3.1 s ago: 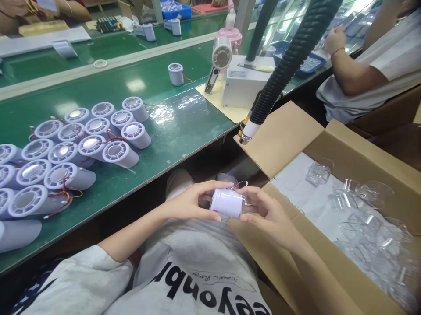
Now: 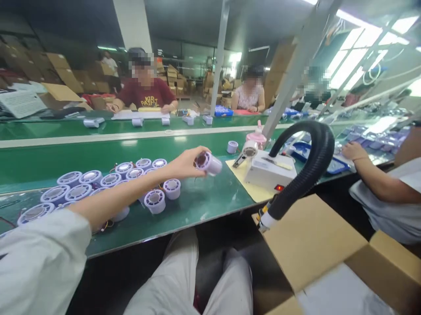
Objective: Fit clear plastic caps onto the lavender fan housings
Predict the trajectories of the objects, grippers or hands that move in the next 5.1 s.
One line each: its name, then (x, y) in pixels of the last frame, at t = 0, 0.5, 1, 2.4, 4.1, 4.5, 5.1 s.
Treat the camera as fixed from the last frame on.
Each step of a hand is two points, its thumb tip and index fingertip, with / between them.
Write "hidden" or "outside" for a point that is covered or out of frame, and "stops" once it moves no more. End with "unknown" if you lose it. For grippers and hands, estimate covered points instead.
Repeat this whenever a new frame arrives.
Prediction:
lavender fan housing: (209, 163) (193, 151) (239, 160) stops
lavender fan housing: (159, 164) (181, 171) (204, 177) (237, 298) (245, 267) (239, 268) (229, 269)
clear plastic cap: hidden hidden outside (257, 313) hidden hidden hidden
left hand: (205, 176)/(209, 156) (197, 153)/(195, 150) (207, 171)/(210, 182) outside/(246, 272) (248, 253)/(250, 259) unknown

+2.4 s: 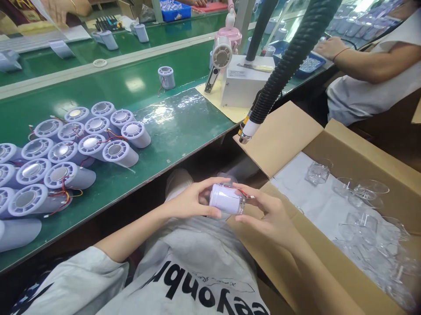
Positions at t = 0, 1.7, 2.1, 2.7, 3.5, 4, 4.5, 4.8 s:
lavender fan housing: (226, 199) (229, 179) (224, 181) (216, 185) (220, 190) (214, 191) (209, 198) (209, 204)
clear plastic cap: (242, 202) outside hidden hidden hidden hidden hidden hidden
clear plastic cap: hidden hidden hidden (324, 171) (234, 195) (228, 198) (233, 195) (229, 198)
left hand: (224, 218)/(231, 181) (231, 168)/(233, 172) unknown
right hand: (234, 215)/(233, 188) outside outside (314, 160)/(315, 161) (234, 191)/(234, 204) (228, 203)/(231, 209) (240, 200)/(240, 208) (228, 208)/(223, 199)

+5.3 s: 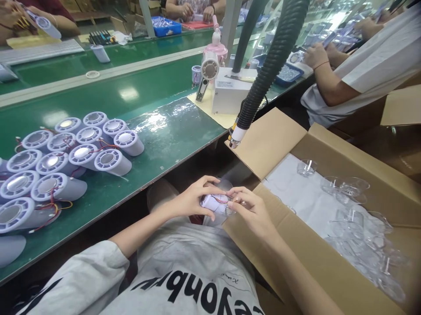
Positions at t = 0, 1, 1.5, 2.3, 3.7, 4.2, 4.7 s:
lavender fan housing: (214, 204) (219, 207) (217, 209) (216, 205) (90, 75) (110, 88) (110, 88)
lavender fan housing: (112, 162) (112, 162) (112, 162) (112, 162) (112, 162) (114, 168) (144, 181)
left hand: (218, 222)/(225, 195) (214, 228)/(226, 190) (212, 230)/(224, 192) (216, 217)/(221, 190) (116, 77)/(110, 77) (135, 141)/(105, 146) (141, 171)/(144, 172)
right hand: (228, 201)/(232, 211) (231, 216)/(230, 198) (231, 199)/(227, 205) (224, 223)/(226, 197) unknown

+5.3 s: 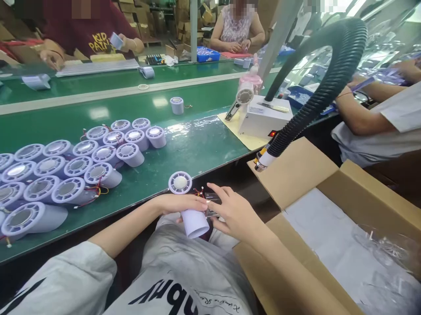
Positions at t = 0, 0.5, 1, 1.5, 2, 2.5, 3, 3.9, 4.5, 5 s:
lavender fan housing: (195, 221) (167, 213) (124, 207) (162, 222) (206, 211) (217, 216) (216, 222) (218, 228) (219, 231) (226, 220)
lavender fan housing: (180, 184) (180, 184) (172, 150) (183, 136) stops
clear plastic cap: (213, 208) (181, 191) (170, 174) (182, 199) (221, 215) (231, 222) (233, 226) (234, 232) (234, 234) (240, 224)
left hand: (211, 209)/(210, 215) (174, 199)/(178, 204) (121, 190)/(129, 198) (170, 205)/(173, 214) (212, 232)/(215, 200) (215, 229)/(221, 199) (215, 240)/(223, 205) (212, 251)/(227, 211) (213, 254)/(227, 216) (223, 238)/(232, 206)
right hand: (215, 215)/(201, 200) (185, 198)/(173, 195) (169, 178)/(161, 163) (188, 205)/(171, 195) (219, 208)/(221, 221) (224, 231)/(223, 212) (224, 241)/(227, 216) (232, 221)/(226, 221) (233, 214)/(224, 247) (236, 216)/(230, 202)

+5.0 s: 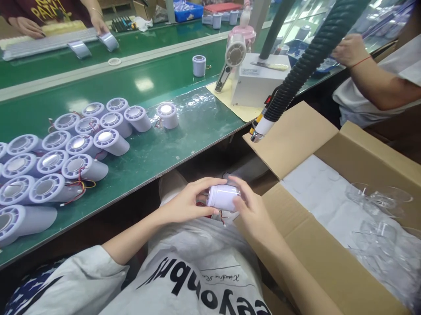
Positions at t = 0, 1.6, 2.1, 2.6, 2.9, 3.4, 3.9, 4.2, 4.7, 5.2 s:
lavender fan housing: (223, 198) hidden (153, 76) stops
lavender fan housing: (168, 115) (168, 115) (167, 116) (192, 166) (210, 203) (211, 202) (222, 198) (222, 201) (223, 205) (223, 206)
clear plastic cap: hidden (322, 211) (292, 204) (256, 196) (232, 189) (232, 201) (239, 200) (240, 203) (240, 207) (239, 208)
right hand: (232, 192)/(226, 180) (320, 212)/(319, 211) unknown

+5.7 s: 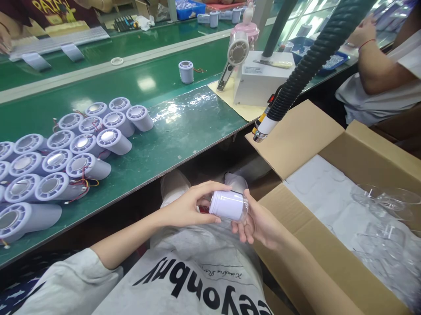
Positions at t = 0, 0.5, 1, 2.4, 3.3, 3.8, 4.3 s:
lavender fan housing: (227, 206) (241, 178) (259, 148) (243, 197) (131, 60) (123, 75) (123, 75)
lavender fan housing: (140, 117) (140, 117) (140, 117) (140, 117) (140, 117) (137, 118) (187, 174)
clear plastic cap: (243, 208) (250, 188) (256, 160) (248, 202) hidden hidden hidden
left hand: (222, 223)/(232, 190) (234, 189)/(237, 164) (245, 156)/(243, 143) (229, 212)/(242, 179) (149, 67)/(143, 65) (158, 121)/(138, 114) (184, 157)/(200, 173)
right hand: (238, 187)/(227, 213) (239, 195)/(248, 179) (246, 168)/(255, 155) (249, 201)/(237, 183) (293, 206)/(285, 198) unknown

